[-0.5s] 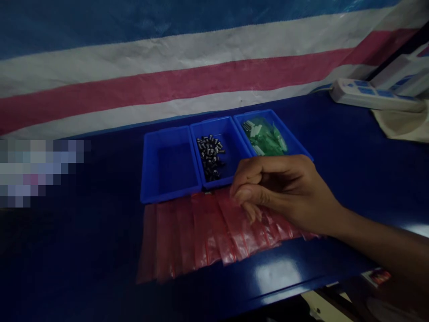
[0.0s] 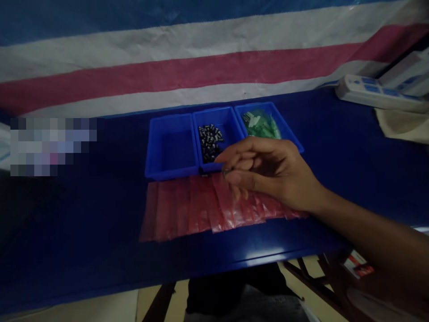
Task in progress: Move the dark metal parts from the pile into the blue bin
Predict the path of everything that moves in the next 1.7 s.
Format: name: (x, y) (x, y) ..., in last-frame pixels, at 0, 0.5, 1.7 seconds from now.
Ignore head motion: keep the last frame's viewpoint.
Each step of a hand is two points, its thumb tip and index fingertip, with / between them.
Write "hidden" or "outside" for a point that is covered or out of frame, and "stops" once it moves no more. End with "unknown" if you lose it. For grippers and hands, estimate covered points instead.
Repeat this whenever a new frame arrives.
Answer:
right hand: (220, 181)/(219, 169) (216, 195)/(208, 195) (224, 198)/(226, 200)

